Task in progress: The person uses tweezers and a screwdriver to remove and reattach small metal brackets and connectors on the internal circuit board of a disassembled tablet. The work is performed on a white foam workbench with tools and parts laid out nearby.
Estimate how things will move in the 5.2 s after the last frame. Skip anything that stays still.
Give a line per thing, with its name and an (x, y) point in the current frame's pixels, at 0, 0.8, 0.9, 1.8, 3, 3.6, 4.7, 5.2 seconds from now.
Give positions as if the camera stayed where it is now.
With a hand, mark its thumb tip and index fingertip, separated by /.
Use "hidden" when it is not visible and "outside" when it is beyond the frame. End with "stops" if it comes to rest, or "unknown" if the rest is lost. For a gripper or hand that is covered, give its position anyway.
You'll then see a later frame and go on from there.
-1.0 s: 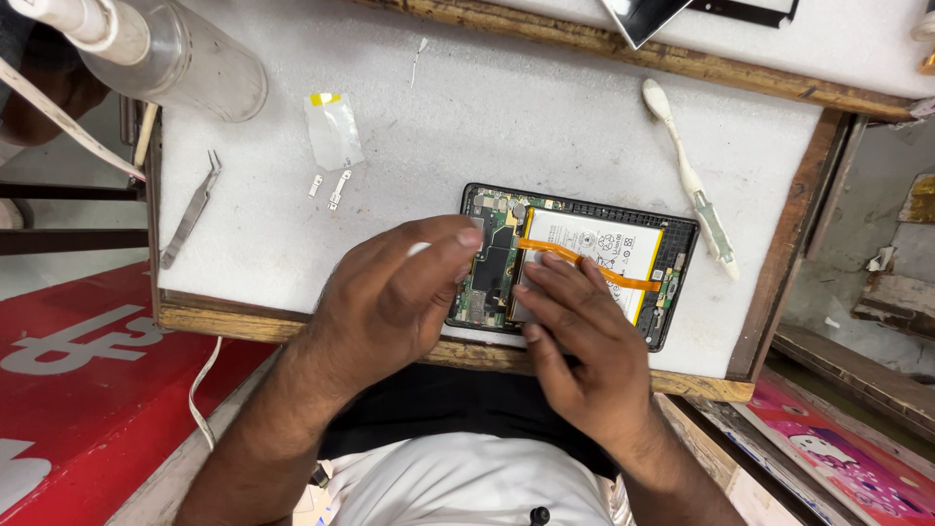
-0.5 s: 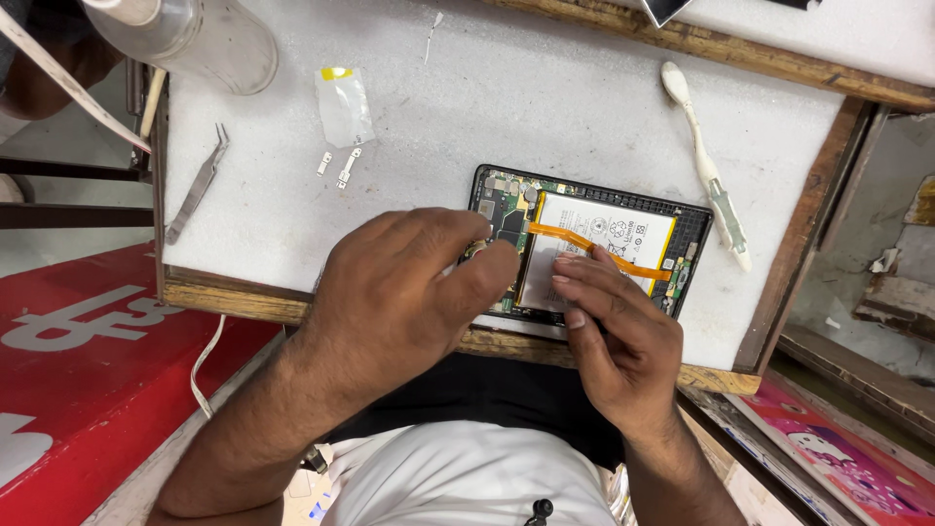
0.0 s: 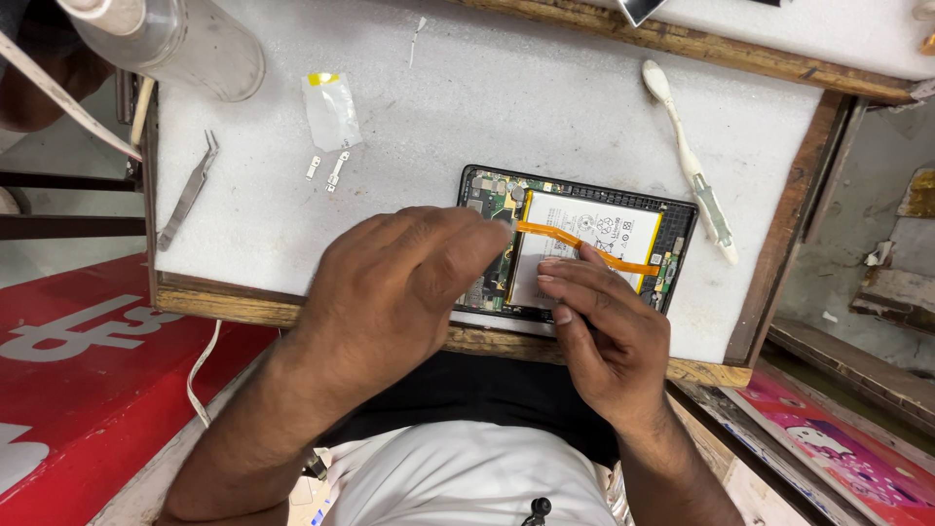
small red-handled screwdriver: hidden hidden hidden hidden (466, 286) (441, 246) (477, 270) hidden
left hand: (478, 254)/(501, 217) (460, 259)/(503, 240) (476, 258)/(465, 190) (445, 269)/(500, 232) (495, 301)/(464, 256) (470, 249)/(447, 204) (488, 281)/(523, 265) (474, 273)/(506, 248)
right hand: (558, 303)/(545, 282) (530, 307)/(520, 283) (531, 311)/(521, 286) (518, 275)/(513, 258) (509, 282)/(513, 259) (534, 272)/(534, 261) (544, 269)/(537, 253) (523, 281)/(532, 281)

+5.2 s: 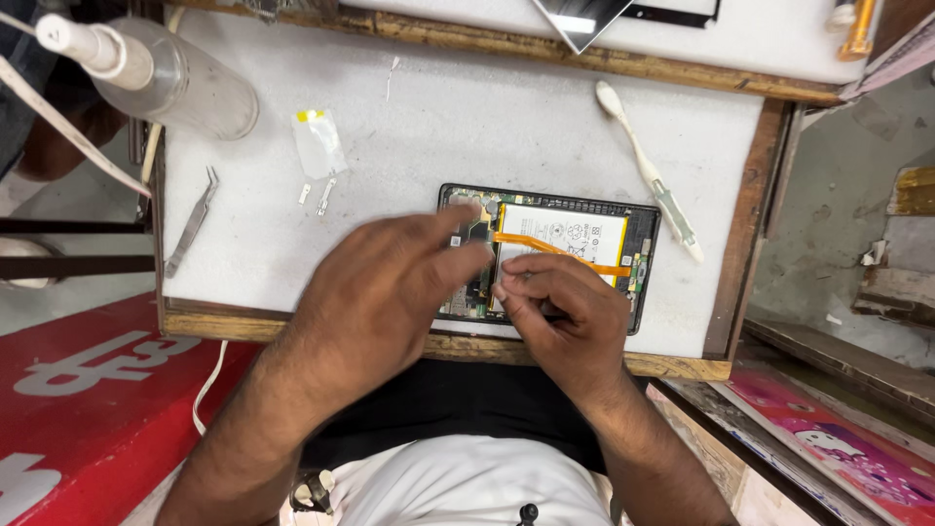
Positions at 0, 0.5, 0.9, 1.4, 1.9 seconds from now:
left hand: (449, 276)/(473, 249) (459, 259)/(466, 227) (454, 279)/(474, 248) (455, 254)/(423, 210) (459, 256)/(433, 215)
right hand: (503, 286)/(511, 286) (502, 277)/(506, 275) (504, 273)/(514, 277) (491, 277)/(492, 264) (491, 275)/(492, 265)

